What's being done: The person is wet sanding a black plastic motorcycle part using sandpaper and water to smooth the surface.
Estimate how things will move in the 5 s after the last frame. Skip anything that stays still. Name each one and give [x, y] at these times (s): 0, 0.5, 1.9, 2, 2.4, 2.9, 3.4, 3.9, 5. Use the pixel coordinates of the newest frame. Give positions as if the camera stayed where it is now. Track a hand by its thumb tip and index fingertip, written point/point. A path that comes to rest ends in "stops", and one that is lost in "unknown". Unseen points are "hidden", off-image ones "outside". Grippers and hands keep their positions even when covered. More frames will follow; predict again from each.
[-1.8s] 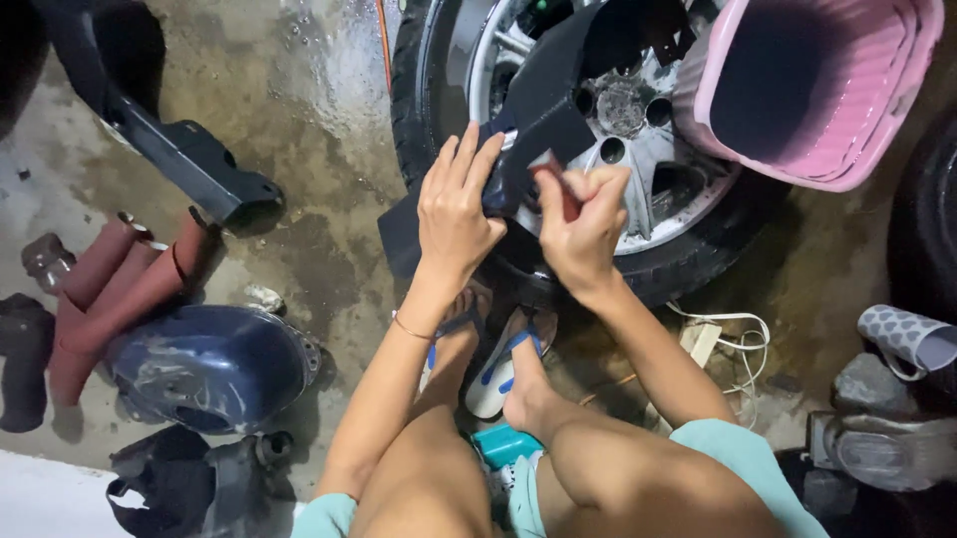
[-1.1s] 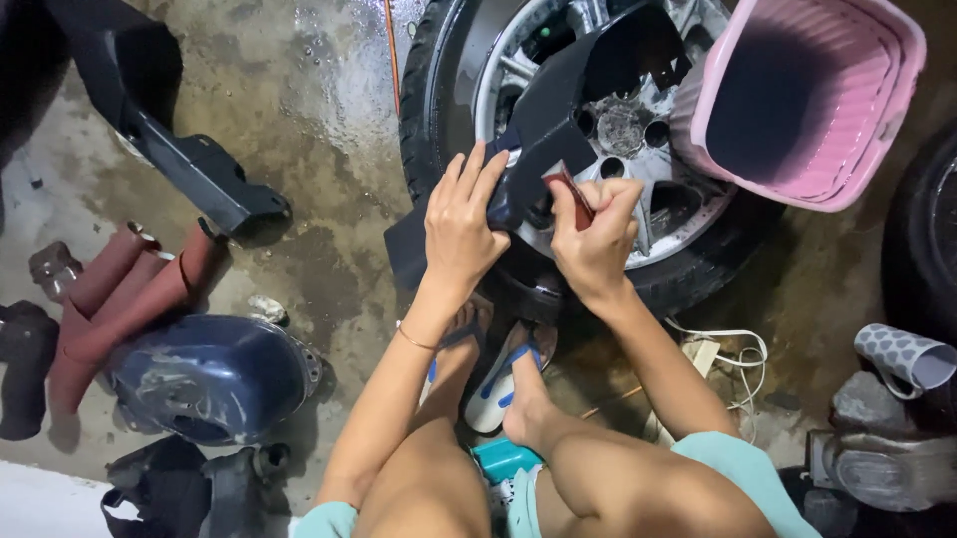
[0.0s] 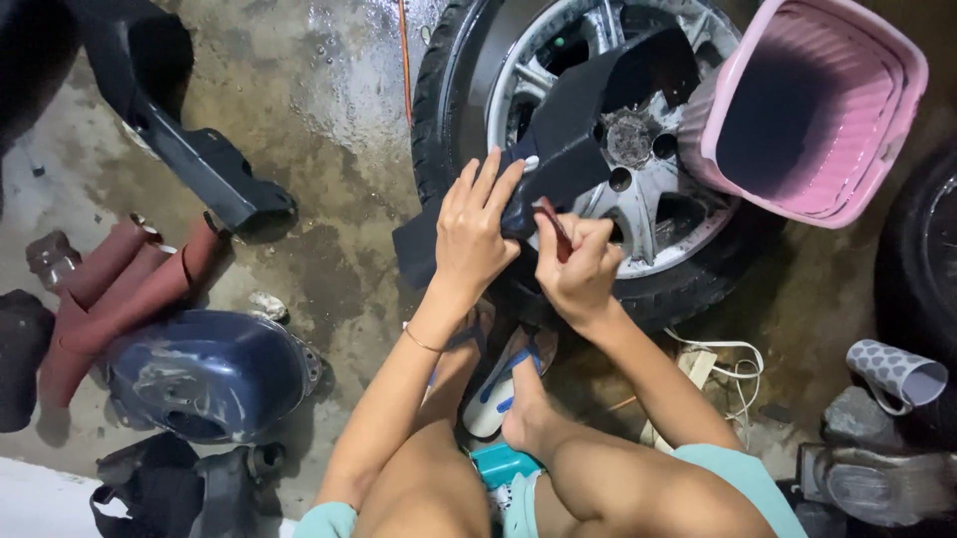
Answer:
folded red sandpaper piece: [555, 226] [557, 222] [623, 189] [618, 189] [559, 214] [564, 210] [612, 256] [623, 256] [563, 226]
left hand: [497, 221]/[525, 158] [496, 216]/[523, 154] [490, 221]/[521, 156] [491, 223]/[523, 155] [492, 218]/[525, 156] [499, 220]/[528, 156] [483, 233]/[515, 158] [479, 238]/[514, 172] [472, 202]/[483, 173]
right hand: [535, 217]/[570, 244] [535, 212]/[576, 231] [611, 172]/[657, 184] [604, 169]/[649, 185] [546, 200]/[589, 215] [550, 201]/[597, 212] [600, 244]/[642, 253] [624, 247]/[657, 248] [565, 199]/[574, 182]

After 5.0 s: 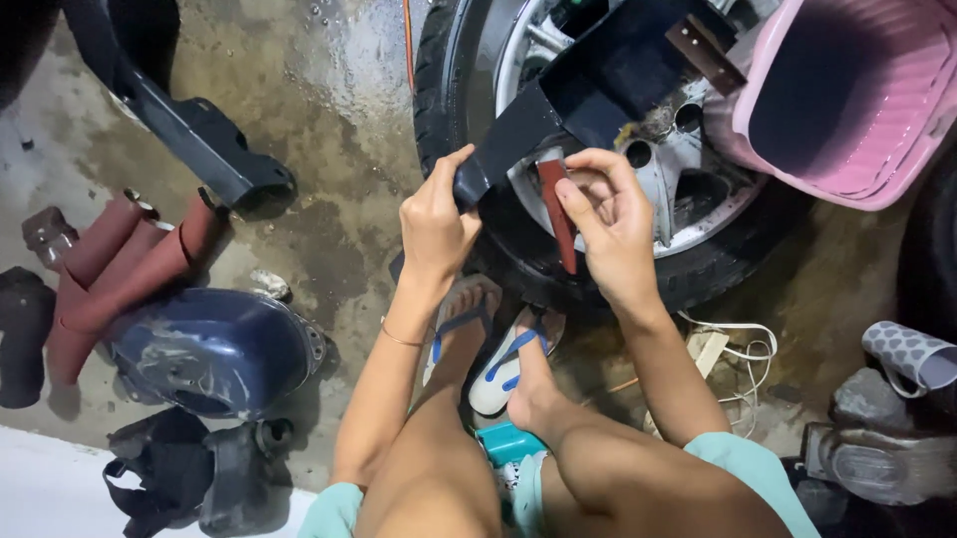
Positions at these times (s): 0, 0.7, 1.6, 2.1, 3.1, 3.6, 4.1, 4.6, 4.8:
black plastic motorcycle part: [519, 129] [522, 143] [532, 142] [532, 142] [536, 141] [534, 145] stops
folded red sandpaper piece: [558, 209] [541, 216] [541, 216] [541, 211] [540, 208] [535, 211] [530, 213] [637, 193] [562, 238]
left hand: [462, 182]/[472, 150] [471, 185]/[478, 154] [487, 180]/[490, 158] [490, 172]/[491, 152] [490, 180]/[493, 155] [488, 187]/[495, 160] [493, 189]/[496, 162] [482, 191]/[490, 163] [481, 189]/[489, 161]
right hand: [559, 180]/[570, 160] [514, 196]/[514, 184] [518, 191]/[514, 186] [518, 180]/[514, 174] [521, 177]/[519, 175] [519, 185]/[519, 187] [522, 203]/[521, 201] [638, 186]/[652, 165] [534, 230]/[548, 213]

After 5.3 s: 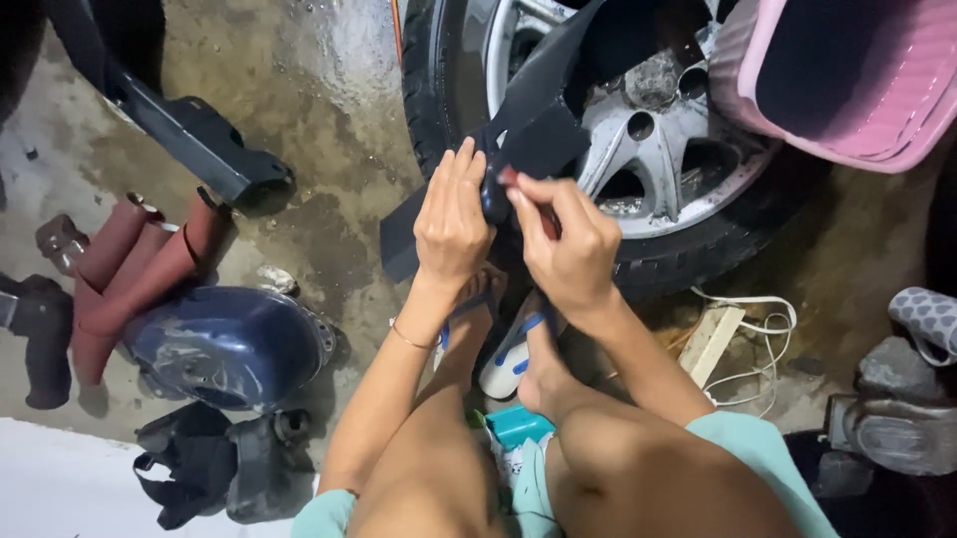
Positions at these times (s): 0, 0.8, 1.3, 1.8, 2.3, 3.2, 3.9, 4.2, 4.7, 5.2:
black plastic motorcycle part: [523, 131] [513, 124] [530, 141] stops
folded red sandpaper piece: [535, 205] [590, 229] [584, 216] [529, 208] [550, 212] [541, 214] [541, 210] [546, 206] [558, 198] [557, 199]
left hand: [473, 177]/[478, 147] [442, 153]/[461, 128] [460, 169]/[484, 139] [480, 177]/[492, 146] [483, 179]/[493, 148] [491, 173]/[494, 145] stops
right hand: [512, 193]/[518, 185] [561, 214]/[565, 206] [563, 203]/[564, 194] [522, 207]/[525, 206] [530, 195]/[538, 194] [528, 204]/[533, 205] [526, 200]/[531, 199] [529, 192]/[537, 191] [540, 183]/[548, 180] [534, 183]/[543, 183]

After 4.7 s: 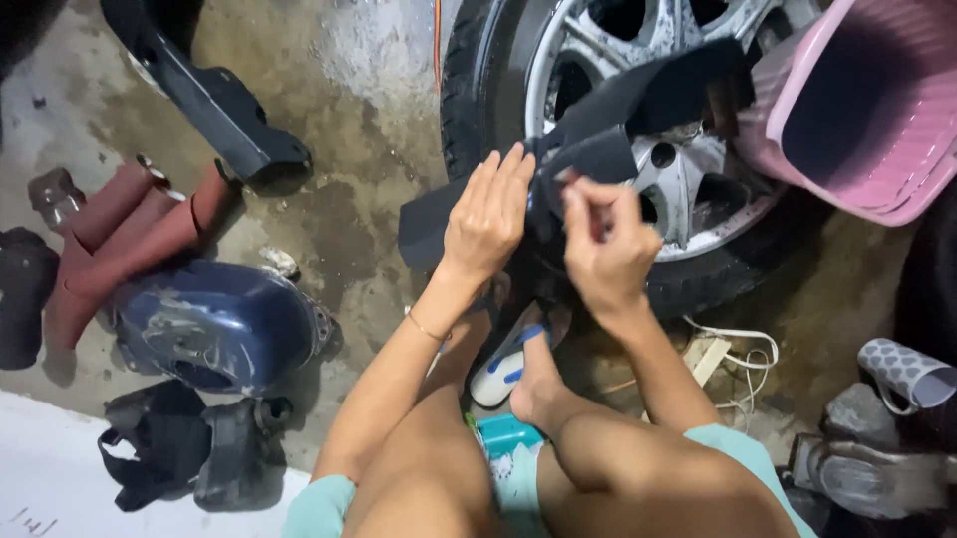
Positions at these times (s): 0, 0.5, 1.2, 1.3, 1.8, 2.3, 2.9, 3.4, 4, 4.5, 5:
folded red sandpaper piece: [588, 209] [587, 210] [568, 215] [599, 212] [627, 199] [634, 198] [630, 205] [655, 201] [632, 206] [630, 194] [631, 166]
right hand: [572, 193]/[581, 190] [567, 192]/[576, 193] [554, 205]/[559, 207] [586, 192]/[590, 193] [616, 179]/[621, 183] [623, 176]/[625, 184] [613, 183]/[619, 187] [636, 177]/[640, 181] [608, 189]/[632, 179] [616, 178]/[627, 176] [618, 150]/[624, 165]

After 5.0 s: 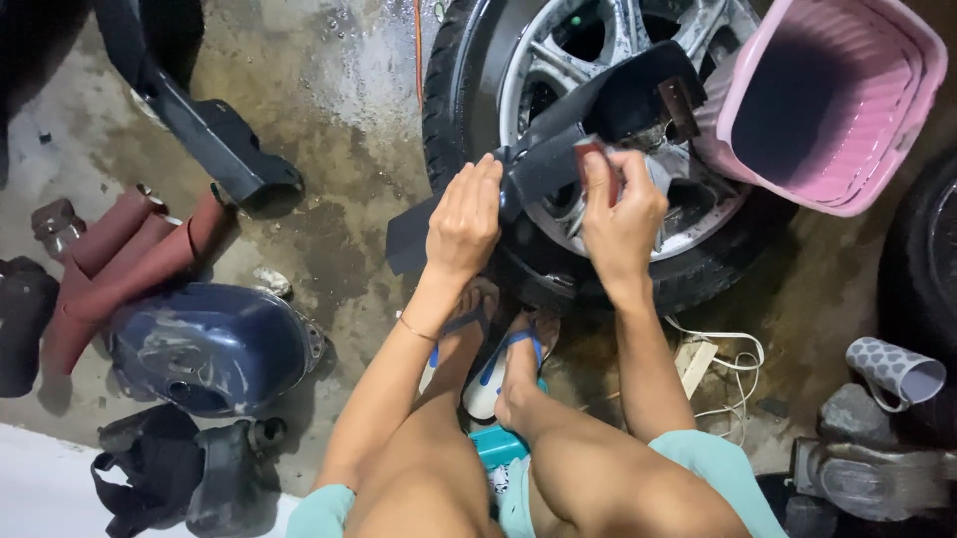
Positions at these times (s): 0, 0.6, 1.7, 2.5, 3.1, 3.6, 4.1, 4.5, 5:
black plastic motorcycle part: [537, 157] [540, 163] [543, 171] [545, 171] stops
folded red sandpaper piece: [601, 170] [598, 204] [884, 101] [810, 117] [667, 170] [619, 206] [631, 192] [601, 199] [630, 184]
left hand: [492, 178]/[496, 156] [496, 186]/[499, 169] [494, 196]/[497, 181] [496, 198]/[499, 183] [498, 194]/[502, 179] [502, 196]/[504, 179] stops
right hand: [587, 155]/[596, 169] [577, 188]/[589, 186] [882, 109]/[937, 72] [805, 126]/[840, 112] [658, 165]/[659, 153] [606, 202]/[617, 196] [625, 183]/[630, 191] [599, 192]/[604, 202] [634, 175]/[653, 174]

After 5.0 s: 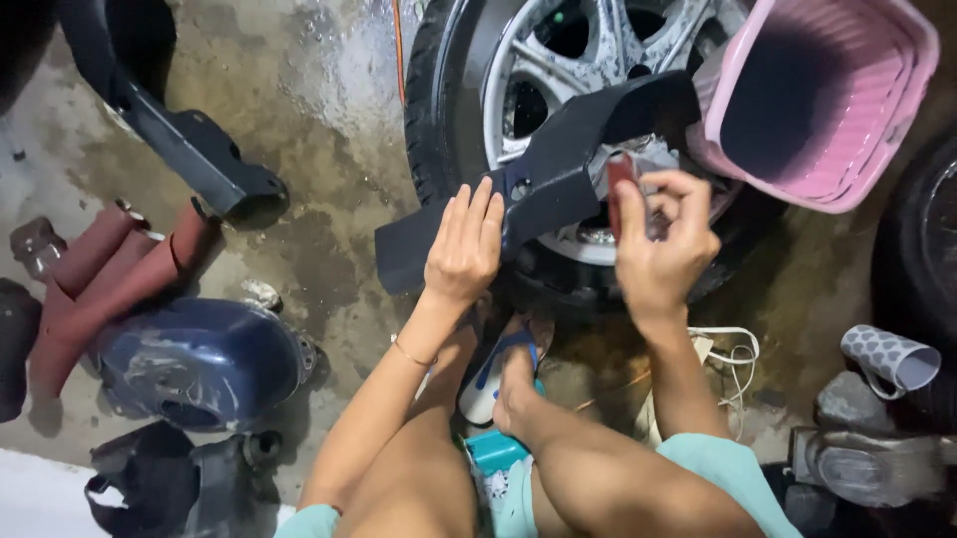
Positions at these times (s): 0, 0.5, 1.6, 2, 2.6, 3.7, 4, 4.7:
folded red sandpaper piece: [621, 191] [595, 199] [586, 180] [537, 227] [599, 218] [602, 200] [604, 201] [598, 191]
left hand: [494, 206]/[497, 191] [494, 208]/[496, 191] [493, 206]/[495, 187] [494, 203]/[496, 184] [546, 227]/[522, 188] [531, 203]/[564, 165] stops
right hand: [624, 182]/[643, 180] [601, 187]/[651, 201] [577, 177]/[645, 157] [529, 233]/[565, 218] [592, 195]/[597, 173] [579, 179]/[588, 175] stops

